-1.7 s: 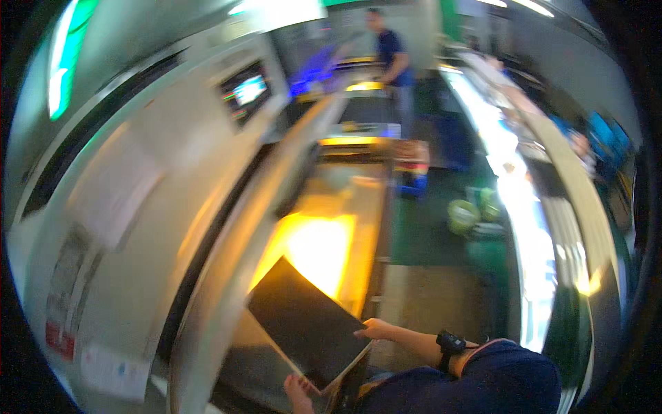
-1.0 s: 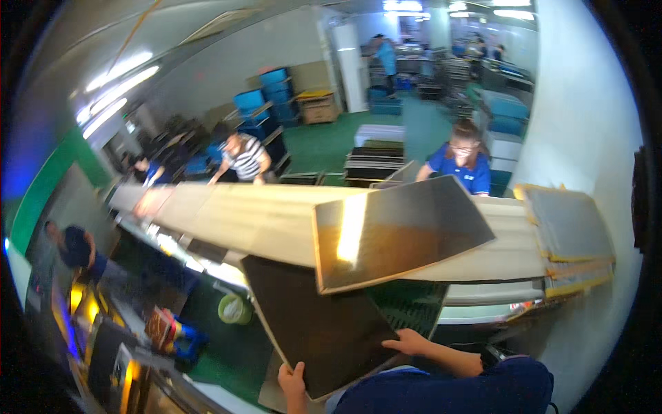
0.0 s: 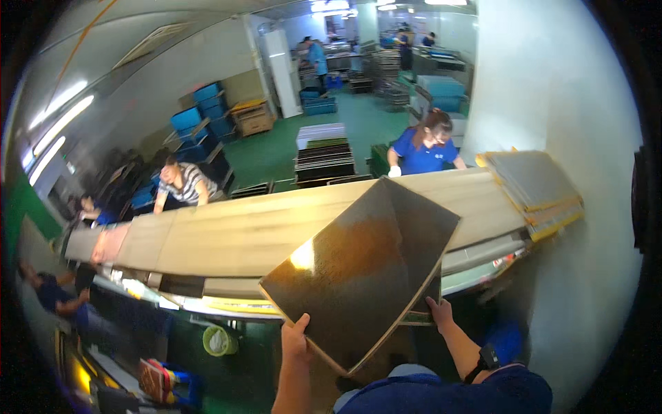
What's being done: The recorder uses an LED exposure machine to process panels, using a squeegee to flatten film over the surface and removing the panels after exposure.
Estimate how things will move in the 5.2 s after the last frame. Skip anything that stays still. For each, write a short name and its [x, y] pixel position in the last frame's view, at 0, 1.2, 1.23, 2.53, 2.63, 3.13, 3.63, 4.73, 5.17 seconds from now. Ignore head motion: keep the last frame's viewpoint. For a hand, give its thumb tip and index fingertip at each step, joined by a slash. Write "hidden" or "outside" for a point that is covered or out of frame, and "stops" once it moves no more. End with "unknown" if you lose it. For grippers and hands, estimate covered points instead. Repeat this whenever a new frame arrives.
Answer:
dark rectangular panel: [360, 271] outside outside hidden hidden hidden hidden hidden hidden
left hand: [305, 315]/[303, 308] outside outside outside outside outside outside outside outside
right hand: [428, 300]/[429, 304] outside outside outside outside outside outside outside outside

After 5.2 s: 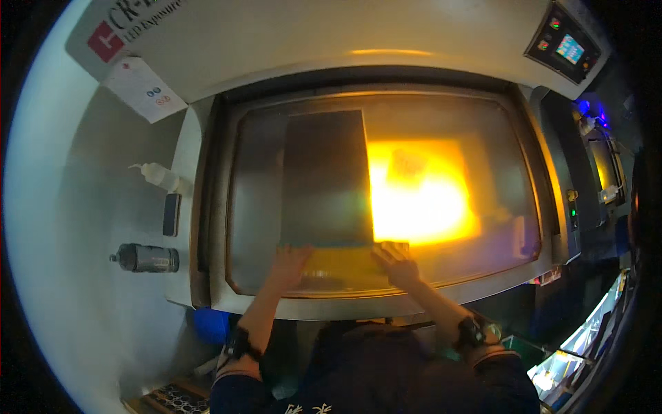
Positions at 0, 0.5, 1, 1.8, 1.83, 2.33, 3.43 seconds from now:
long yellow squeegee: [341, 266] [323, 108] [331, 194] [348, 103] [349, 103] [370, 283] [456, 282]
left hand: [301, 265]/[312, 246] [284, 133]/[294, 121] [288, 220]/[297, 197] [313, 123]/[320, 109] [313, 119]/[320, 106] [317, 299]/[336, 279] [419, 289]/[420, 271]
right hand: [389, 264]/[376, 248] [362, 125]/[348, 111] [372, 211]/[360, 197] [388, 121]/[372, 107] [387, 117]/[371, 102] [407, 294]/[395, 275] [555, 215]/[556, 210]

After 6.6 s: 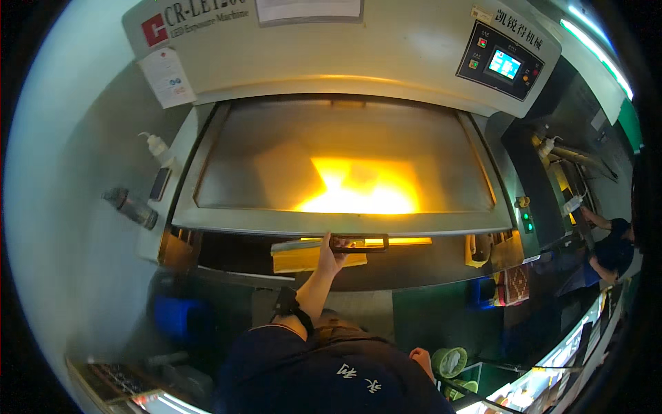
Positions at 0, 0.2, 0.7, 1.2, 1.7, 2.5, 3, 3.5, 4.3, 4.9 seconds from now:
framed transparent lid with handle: [344, 160] [338, 177] [335, 190] [356, 190] stops
left hand: [326, 232]/[333, 242] [323, 262]/[332, 274] [322, 285]/[332, 298] [381, 328]/[383, 331] [383, 335]/[381, 331] [377, 337]/[381, 335] [377, 328]/[375, 326] [370, 320]/[367, 318] [389, 323]/[384, 320] [371, 318]/[363, 315]

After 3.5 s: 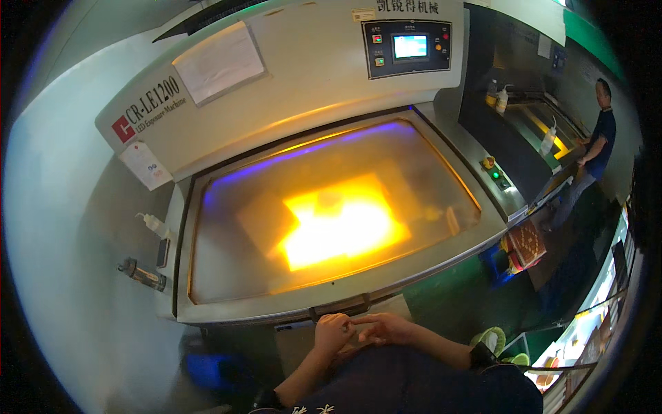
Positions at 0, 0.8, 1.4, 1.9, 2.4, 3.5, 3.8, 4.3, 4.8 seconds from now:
framed transparent lid with handle: [331, 210] [331, 210] [331, 210] [331, 210] [331, 210] [331, 210] [331, 210] [331, 210] [300, 229]
left hand: [351, 324]/[348, 323] [372, 323]/[367, 322] [350, 321]/[344, 321] [318, 295]/[317, 290] [326, 299]/[327, 296] [388, 305]/[387, 300] [373, 301]/[372, 296] [315, 327]/[329, 326] [287, 304]/[310, 302]
right hand: [367, 318]/[352, 323] [384, 323]/[374, 322] [356, 325]/[348, 320] [323, 289]/[318, 295] [331, 290]/[325, 301] [390, 298]/[380, 313] [374, 286]/[365, 303] [386, 273]/[396, 283] [394, 301]/[405, 309]

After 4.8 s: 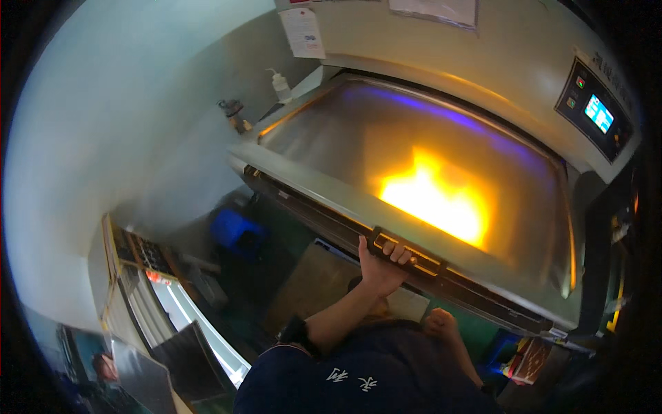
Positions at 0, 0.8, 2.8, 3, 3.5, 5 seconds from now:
dark rectangular panel: [141, 380] [141, 380] [383, 155] [381, 140] stops
framed transparent lid with handle: [419, 181] [561, 166] [418, 104] [403, 84] [416, 156] [432, 203]
left hand: [365, 236]/[387, 252] [416, 102]/[446, 84] [367, 198]/[375, 181] [370, 179]/[375, 164] [372, 235]/[377, 228] [369, 210]/[378, 187]
right hand: [438, 308]/[438, 322] [385, 330]/[378, 327] [427, 210]/[457, 205] [512, 104]/[532, 75] [424, 261]/[434, 260] [392, 286]/[398, 285]

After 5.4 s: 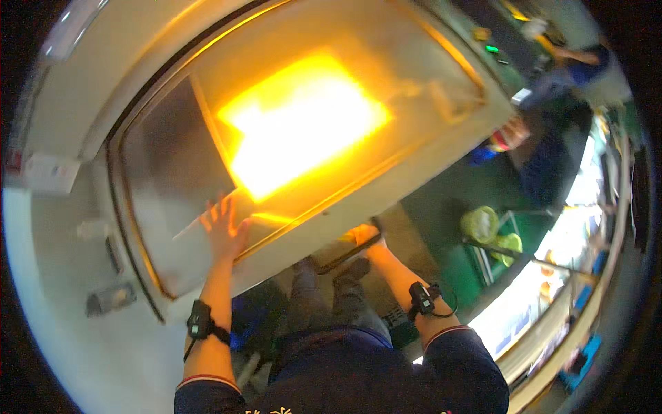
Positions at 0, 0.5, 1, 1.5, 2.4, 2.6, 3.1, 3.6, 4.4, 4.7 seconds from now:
long yellow squeegee: [354, 236] [478, 224] [243, 246] [164, 106] [208, 179] [189, 95] [201, 122] [280, 213] [318, 188] [278, 241]
left hand: [248, 222]/[230, 198] [253, 219]/[232, 195] [212, 280]/[206, 251] [142, 140]/[144, 126] [179, 212]/[175, 189] [159, 129]/[163, 110] [168, 154]/[170, 134] [232, 270]/[235, 242] [274, 255]/[268, 224] [231, 288]/[230, 257]
right hand: [357, 249]/[357, 240] [475, 287]/[479, 274] [287, 228]/[266, 217] [198, 84]/[182, 81] [252, 154]/[235, 147] [226, 71]/[207, 70] [242, 98]/[225, 96] [320, 193]/[299, 177] [482, 74]/[487, 62] [431, 184]/[430, 186]

